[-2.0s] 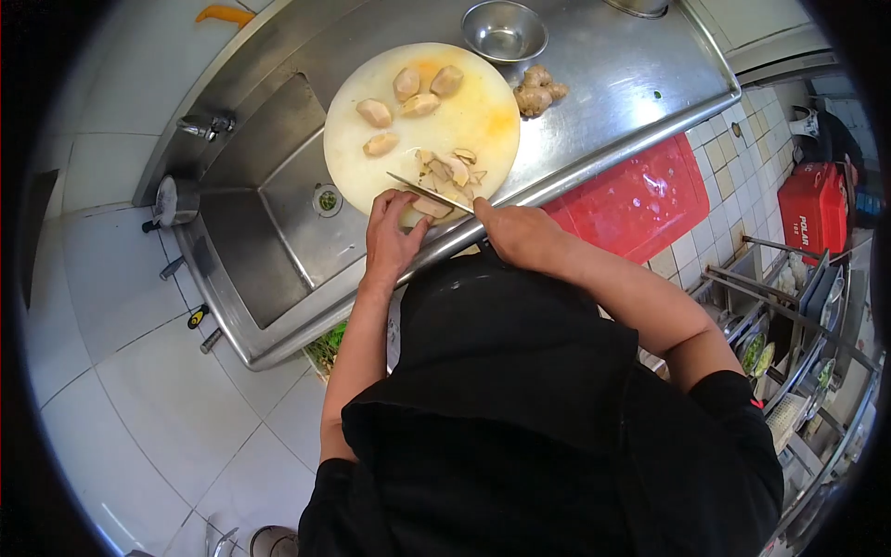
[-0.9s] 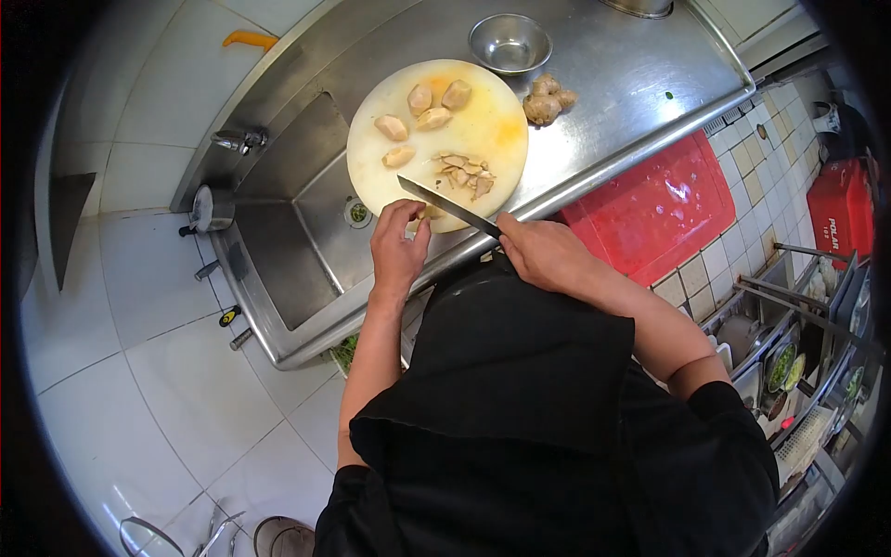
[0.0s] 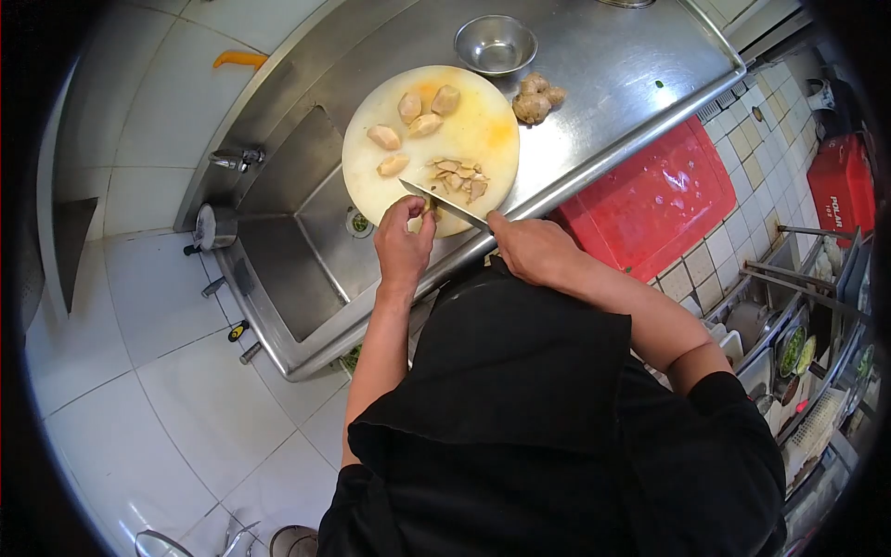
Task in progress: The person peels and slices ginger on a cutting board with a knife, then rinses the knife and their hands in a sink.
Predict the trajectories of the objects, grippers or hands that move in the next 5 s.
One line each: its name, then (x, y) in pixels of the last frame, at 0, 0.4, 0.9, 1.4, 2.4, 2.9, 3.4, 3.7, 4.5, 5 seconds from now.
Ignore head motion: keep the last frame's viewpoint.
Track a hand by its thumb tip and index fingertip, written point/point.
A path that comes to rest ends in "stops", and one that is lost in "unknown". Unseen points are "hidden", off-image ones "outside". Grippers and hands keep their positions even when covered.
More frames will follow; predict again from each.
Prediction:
steel cleaver: (445, 203) (452, 198) (444, 204) (453, 206) (473, 194) (494, 206) (539, 164) (539, 158) (452, 227) (358, 385)
long ginger piece: (425, 206) (426, 212) (421, 207) (424, 205) (377, 161) stops
pile of ginger peels: (459, 180) (459, 180) (459, 180) (459, 180) (448, 176) (463, 177) (473, 176) (465, 179) (450, 189) (347, 357)
left hand: (431, 213)/(422, 203) (424, 217)/(414, 205) (424, 211)/(414, 199) (425, 212)/(414, 198) (381, 185)/(372, 181) (464, 186)/(439, 151) (466, 180)/(444, 152) (462, 189)/(427, 160) (447, 203)/(426, 183) (324, 385)/(310, 386)
right hand: (506, 242)/(507, 230) (509, 237)/(512, 226) (506, 240)/(509, 227) (517, 234)/(514, 220) (535, 224)/(524, 199) (559, 227)/(541, 208) (572, 200)/(573, 201) (561, 193)/(564, 194) (466, 253)/(472, 248) (372, 388)/(373, 372)

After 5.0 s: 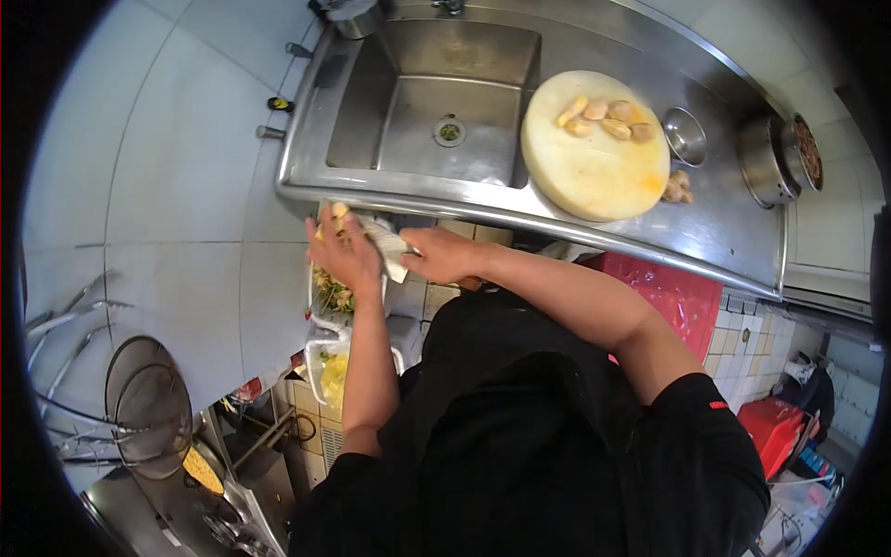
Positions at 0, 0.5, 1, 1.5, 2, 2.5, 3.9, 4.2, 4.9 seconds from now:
steel cleaver: (387, 246) (481, 194) (660, 202) (606, 181) (613, 193) (566, 185) (513, 161) (495, 119) (476, 81)
pile of ginger peels: (338, 220) (342, 282) stops
left hand: (352, 217)/(330, 206) (287, 278)/(280, 282) (294, 192)/(303, 191) (333, 200)/(349, 205) (349, 196)/(363, 203) (400, 139)/(413, 151) (443, 4)/(449, 13) outside/(449, 15) (420, 108)/(420, 106)
right hand: (403, 259)/(410, 247) (502, 233)/(502, 233) (655, 227)/(653, 236) (609, 212)/(607, 216) (620, 228)/(616, 232) (585, 219)/(586, 214) (530, 193)/(540, 203) (501, 141)/(504, 153) (489, 79)/(483, 83)

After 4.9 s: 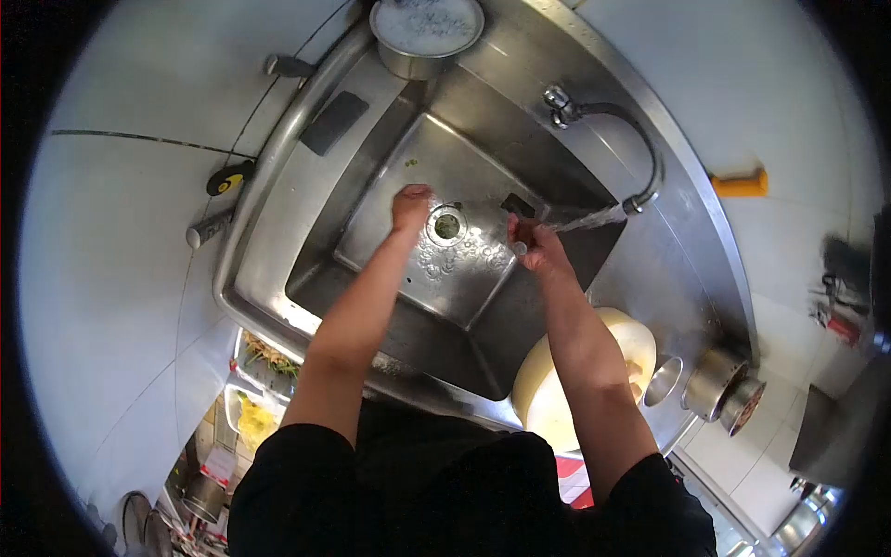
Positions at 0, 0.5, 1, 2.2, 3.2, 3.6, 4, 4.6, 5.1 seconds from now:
steel cleaver: (518, 210) (507, 228) (510, 218) (546, 216) (541, 227) (583, 325) (575, 401) (563, 464) (574, 489)
round metal sink strainer: (445, 226) (445, 226) (446, 220) (447, 221) (481, 231) (473, 234) (387, 274) (264, 382) (209, 412)
left hand: (431, 195)/(432, 188) (415, 166)/(414, 159) (452, 229)/(452, 228) (449, 238)/(447, 230) (471, 236)/(466, 235) (461, 233)/(456, 233) (362, 271)/(360, 267) (249, 373)/(249, 374) (206, 425)/(204, 425)
right hand: (533, 219)/(524, 217) (518, 244)/(514, 247) (521, 236)/(516, 240) (561, 225)/(559, 222) (553, 250)/(547, 250) (587, 370)/(578, 371) (572, 443)/(565, 439) (562, 496)/(562, 485) (565, 519)/(569, 506)

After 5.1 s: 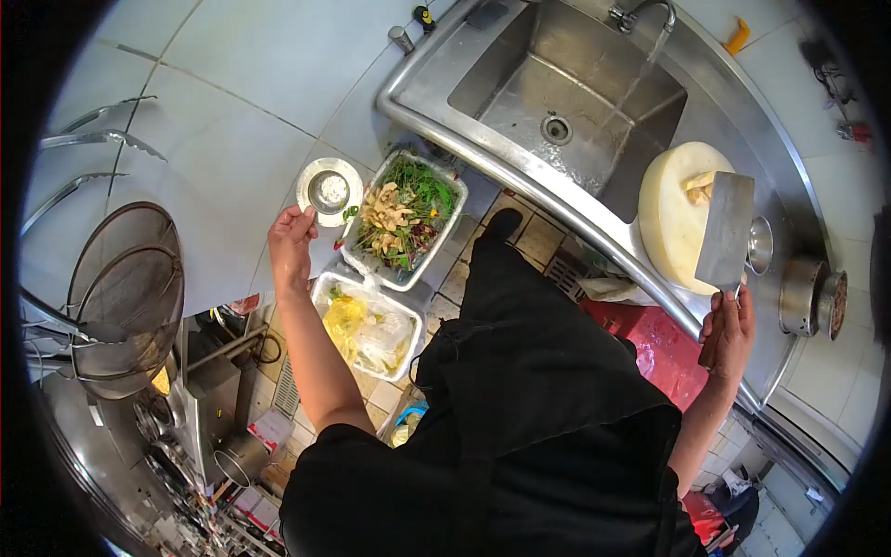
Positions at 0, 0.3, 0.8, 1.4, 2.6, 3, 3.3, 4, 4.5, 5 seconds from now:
steel cleaver: (725, 234) (726, 227) (724, 225) (745, 284) (733, 262) (732, 241) (732, 238) (732, 234) (727, 219) (719, 205)
round metal sink strainer: (330, 191) (350, 226) (349, 193) (581, 81) (617, 106) (628, 109) (618, 111) (626, 110) (631, 103) (633, 92)
left hand: (317, 211)/(313, 212) (336, 233)/(331, 236) (337, 203)/(331, 207) (568, 77)/(561, 78) (616, 101)/(611, 97) (620, 100)/(616, 97) (605, 102)/(602, 101) (627, 99)/(623, 100) (633, 92)/(623, 89) (631, 96)/(622, 92)
right hand: (730, 290)/(728, 280) (731, 282)/(728, 271) (728, 283)/(727, 274) (731, 333)/(728, 327) (725, 293)/(719, 296) (725, 274)/(722, 275) (725, 272)/(722, 273) (727, 266)/(723, 270) (725, 250)/(719, 254) (718, 237)/(715, 240)

